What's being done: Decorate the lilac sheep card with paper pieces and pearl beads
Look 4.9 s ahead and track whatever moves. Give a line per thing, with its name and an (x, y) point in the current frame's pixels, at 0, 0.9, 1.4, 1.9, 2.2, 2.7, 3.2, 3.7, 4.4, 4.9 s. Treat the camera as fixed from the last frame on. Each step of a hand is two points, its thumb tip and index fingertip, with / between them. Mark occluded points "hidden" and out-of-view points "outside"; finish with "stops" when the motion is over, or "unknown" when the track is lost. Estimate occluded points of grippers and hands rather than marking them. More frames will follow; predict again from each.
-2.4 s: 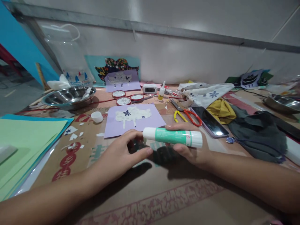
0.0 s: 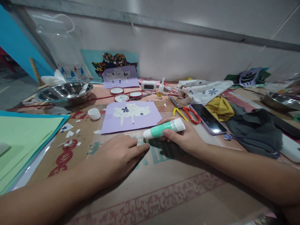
green and white glue stick: (164, 129) (162, 130) (161, 131) (161, 130) (165, 132) (166, 130) (165, 129) (161, 135) (162, 131) (162, 133)
right hand: (160, 131)/(160, 126) (157, 134)/(158, 127) (156, 137)/(156, 128) (156, 136)/(156, 128) (160, 134)/(159, 129) (161, 135)/(159, 128) (159, 135)/(159, 127) (155, 143)/(154, 133) (158, 137)/(157, 128) (158, 136)/(157, 131)

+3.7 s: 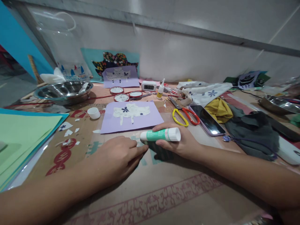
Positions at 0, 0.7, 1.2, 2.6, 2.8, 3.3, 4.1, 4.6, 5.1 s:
left hand: (142, 152)/(147, 150) (139, 152)/(146, 151) (140, 153)/(146, 151) (140, 154)/(146, 151) (141, 154)/(146, 151) (137, 143)/(139, 138) (139, 143)/(144, 139) (139, 143)/(143, 138) (140, 149)/(146, 147)
right hand: (155, 143)/(153, 133) (158, 137)/(157, 128) (158, 137)/(157, 131) (156, 141)/(155, 132) (155, 141)/(153, 132) (158, 143)/(156, 135) (159, 138)/(158, 132) (157, 139)/(157, 133) (156, 137)/(157, 130)

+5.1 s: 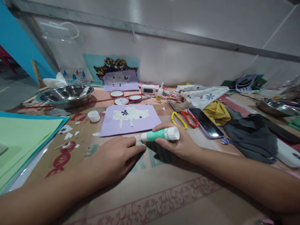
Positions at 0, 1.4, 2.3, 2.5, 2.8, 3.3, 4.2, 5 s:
green and white glue stick: (160, 135) (158, 135) (162, 138) (160, 136) (157, 137) (160, 139) (160, 138) (167, 130)
small white paper strip: (143, 143) (143, 142) (143, 143) (143, 143) (143, 143) (144, 150) (143, 146) (143, 137)
left hand: (139, 152)/(145, 150) (138, 153)/(145, 150) (139, 153)/(145, 150) (139, 153)/(145, 150) (138, 152)/(143, 150) (135, 146)/(137, 140) (138, 155)/(144, 153) (137, 143)/(141, 133)
right hand: (155, 140)/(155, 133) (154, 142)/(153, 133) (157, 143)/(156, 135) (155, 141)/(154, 135) (153, 145)/(151, 135) (155, 146)/(152, 136) (154, 146)/(153, 137) (169, 127)/(163, 125)

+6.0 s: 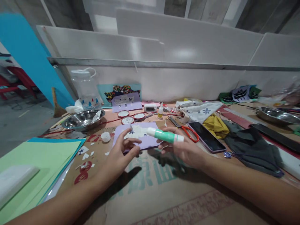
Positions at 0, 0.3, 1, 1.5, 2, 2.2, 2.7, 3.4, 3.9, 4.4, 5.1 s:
green and white glue stick: (165, 136) (150, 153) (134, 146) (127, 140) (123, 135) (124, 135) (128, 138) (108, 124) (97, 118) (120, 129) (121, 135)
white glue stick cap: (105, 137) (105, 137) (105, 137) (105, 137) (105, 137) (105, 137) (105, 137) (105, 137) (119, 133) (136, 128) (131, 132)
small white paper strip: (132, 128) (129, 128) (111, 106) (110, 102) (106, 100) (104, 98) (107, 101) (80, 87) (69, 79) hidden hidden
left hand: (139, 145)/(132, 131) (141, 142)/(131, 127) (130, 133)/(119, 109) (132, 139)/(114, 106) (124, 127)/(109, 103) (118, 123)/(108, 100) (127, 130)/(113, 105) (104, 111)/(92, 90) (97, 109)/(83, 84) (126, 132)/(114, 101) (130, 138)/(125, 107)
right hand: (174, 145)/(165, 133) (154, 174)/(154, 160) (139, 171)/(129, 142) (133, 145)/(138, 136) (154, 198)/(171, 200) (144, 167)/(133, 148) (126, 164)/(128, 147) (118, 151)/(116, 132) (104, 141)/(104, 134) (127, 135)/(127, 125) (128, 133)/(124, 118)

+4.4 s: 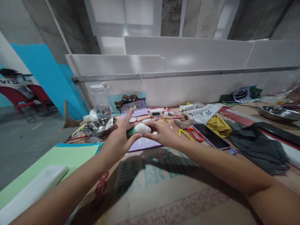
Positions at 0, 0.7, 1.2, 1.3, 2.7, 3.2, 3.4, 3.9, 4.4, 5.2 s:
green and white glue stick: (135, 131) (137, 135) (142, 140) (142, 143) hidden hidden hidden (146, 154) (143, 104) (143, 112)
white glue stick cap: (147, 129) (145, 132) (151, 136) (151, 139) hidden hidden hidden hidden (142, 97) (143, 106)
left hand: (141, 133)/(130, 108) (144, 138)/(138, 112) (146, 145)/(134, 115) (147, 146)/(139, 117) unknown
right hand: (141, 136)/(140, 128) (143, 133)/(137, 122) (150, 123)/(136, 137) (148, 127)/(136, 140) (122, 175)/(113, 164) (114, 178)/(104, 164) (112, 174)/(108, 160) (143, 158)/(142, 151) (142, 100)/(140, 97) (149, 115)/(147, 111)

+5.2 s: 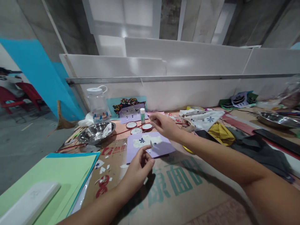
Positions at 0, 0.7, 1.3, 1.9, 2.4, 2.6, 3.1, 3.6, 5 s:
small white paper strip: (151, 144) (160, 161) (163, 178) (159, 159) (159, 159) (158, 156) (160, 158) (165, 143) (170, 173)
lilac card with white flowered sheep: (149, 144) (149, 144) (149, 144) (149, 144) (149, 144) (149, 144) (149, 144) (149, 145) (155, 176)
left hand: (155, 157)/(152, 148) (162, 164)/(157, 170) (165, 177)/(158, 180) (156, 160)/(154, 160) (156, 160)/(154, 165) (156, 157)/(153, 162) (158, 160)/(156, 165) (151, 165)/(144, 148) (154, 164)/(156, 153)
right hand: (151, 122)/(149, 118) (168, 157)/(160, 157) (168, 173)/(165, 175) (164, 159)/(165, 158) (163, 160)/(164, 160) (162, 157)/(162, 157) (163, 157)/(162, 158) (167, 142)/(166, 144) (177, 177)/(175, 177)

